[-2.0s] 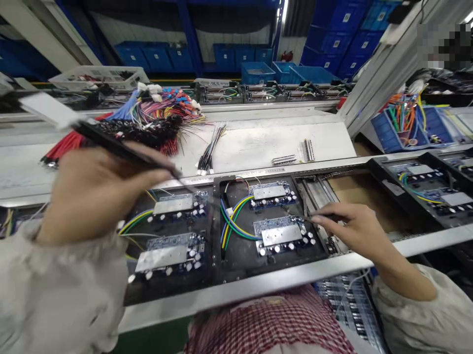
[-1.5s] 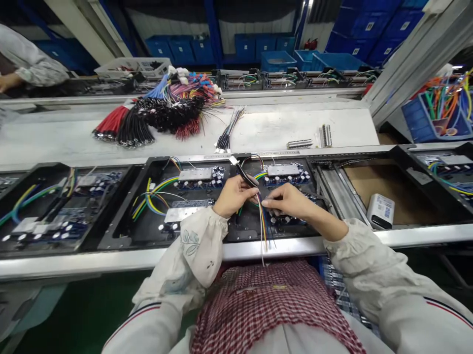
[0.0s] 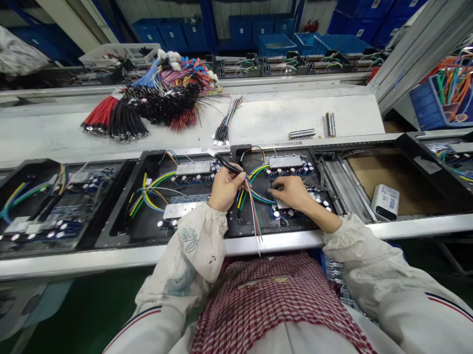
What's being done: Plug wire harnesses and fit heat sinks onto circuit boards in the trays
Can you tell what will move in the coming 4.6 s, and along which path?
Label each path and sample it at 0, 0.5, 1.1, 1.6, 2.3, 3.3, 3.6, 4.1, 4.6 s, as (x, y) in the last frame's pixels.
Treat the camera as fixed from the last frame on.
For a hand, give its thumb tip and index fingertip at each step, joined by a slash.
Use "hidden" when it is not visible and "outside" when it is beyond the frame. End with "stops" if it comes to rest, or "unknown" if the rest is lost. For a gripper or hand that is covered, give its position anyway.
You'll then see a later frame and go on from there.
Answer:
right hand: (269, 189)/(270, 188) (267, 192)/(269, 191) (266, 192)/(269, 191) (268, 207)/(269, 205) (268, 190)/(268, 190) (272, 188)/(276, 193) (271, 188)/(276, 193) (272, 190)/(275, 191) (269, 192)/(272, 192)

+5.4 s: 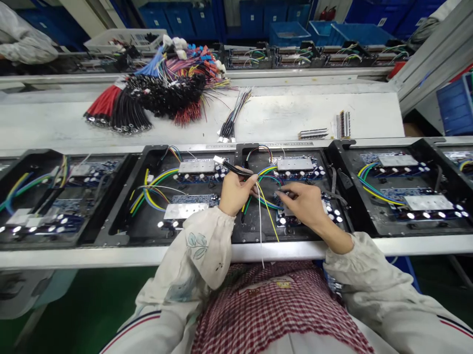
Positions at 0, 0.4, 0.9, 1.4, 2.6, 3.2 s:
black-sleeved wire harness with white connector: (245, 175) (246, 176) (246, 176) (244, 175) (245, 178) (259, 194)
left hand: (261, 177)/(251, 175) (261, 177)/(251, 175) (259, 177)/(251, 175) (257, 176)/(250, 173) (256, 176)/(248, 176) (258, 205)/(260, 216)
right hand: (278, 193)/(277, 192) (278, 193)/(277, 193) (277, 193)/(276, 193) (274, 211)/(273, 211) (280, 238)/(283, 238) (291, 190)/(291, 188)

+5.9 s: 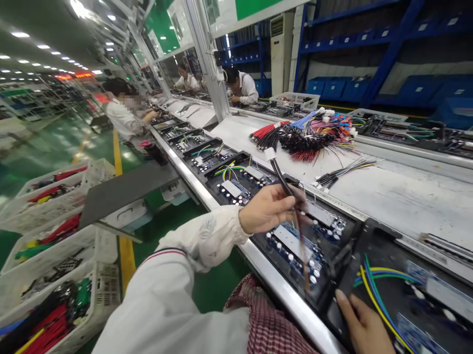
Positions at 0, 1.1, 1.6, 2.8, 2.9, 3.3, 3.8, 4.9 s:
black-sleeved wire harness with white connector: (288, 192) (348, 194) (347, 195) (352, 198) stops
black tray with two circuit boards: (414, 300) (373, 290) stops
left hand: (299, 200)/(300, 199) (362, 204)/(351, 199) (358, 202)/(353, 197) (357, 207)/(356, 203) (356, 207)/(357, 203) (360, 205)/(359, 201) stops
right hand: (329, 285)/(334, 308) (371, 233)/(371, 236) (363, 232)/(365, 235) (367, 231)/(367, 232) (367, 231)/(367, 232) (362, 236)/(362, 240) (366, 229)/(366, 229) (367, 230)/(366, 229)

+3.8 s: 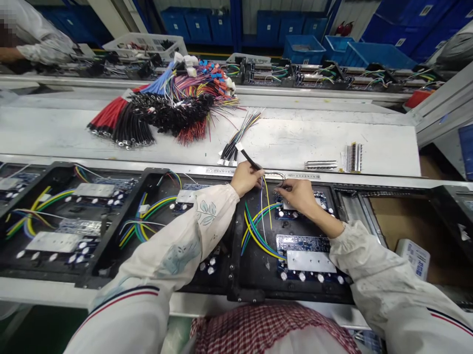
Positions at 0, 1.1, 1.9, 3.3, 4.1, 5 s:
black-sleeved wire harness with white connector: (256, 167) (256, 166) (256, 167) (272, 179) (260, 185) (260, 185)
left hand: (263, 173)/(261, 171) (264, 171)/(262, 169) (265, 173)/(264, 170) (260, 174)/(263, 177) (232, 149)/(228, 152) unknown
right hand: (276, 189)/(276, 188) (277, 191)/(276, 190) (274, 192)/(275, 192) (290, 187)/(290, 186) (297, 188)/(300, 184) (348, 247)/(343, 243)

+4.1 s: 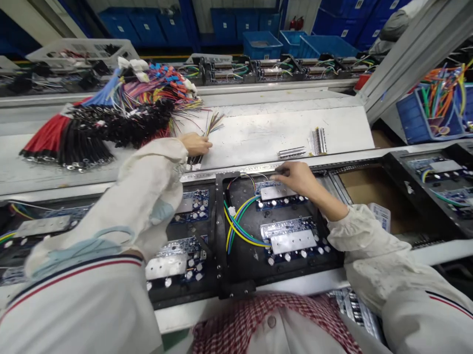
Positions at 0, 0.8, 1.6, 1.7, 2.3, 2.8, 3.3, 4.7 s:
black-sleeved wire harness with white connector: (203, 141) hidden (229, 227) (231, 224) (227, 218) stops
right hand: (271, 177)/(274, 173) (316, 220)/(313, 217) (270, 265)/(277, 269) (273, 249)/(273, 249) (263, 226)/(263, 223) (262, 227)/(263, 224) (264, 236)/(263, 235) (265, 233)/(266, 231)

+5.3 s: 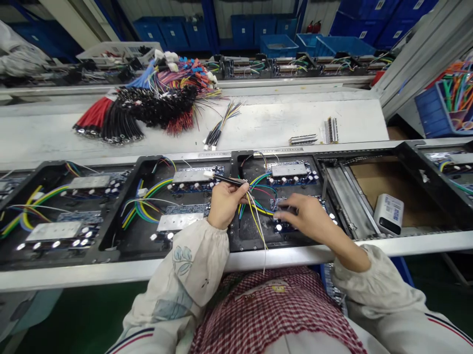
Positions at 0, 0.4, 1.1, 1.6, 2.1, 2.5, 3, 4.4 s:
black-sleeved wire harness with white connector: (238, 184) (240, 186) (240, 185) (240, 186) (240, 185) (240, 186) (238, 187) (254, 197)
left hand: (253, 184)/(245, 183) (259, 188)/(249, 188) (258, 188)/(249, 188) (258, 188)/(248, 187) (255, 185)/(245, 186) (254, 186)/(245, 187) (255, 185)/(244, 186) (255, 215)/(252, 221)
right hand: (271, 214)/(272, 210) (270, 199)/(269, 199) (273, 200)/(272, 199) (271, 203)/(274, 202) (290, 198)/(291, 197) (286, 192)/(288, 192) (275, 218)/(274, 218) (313, 190)/(314, 186)

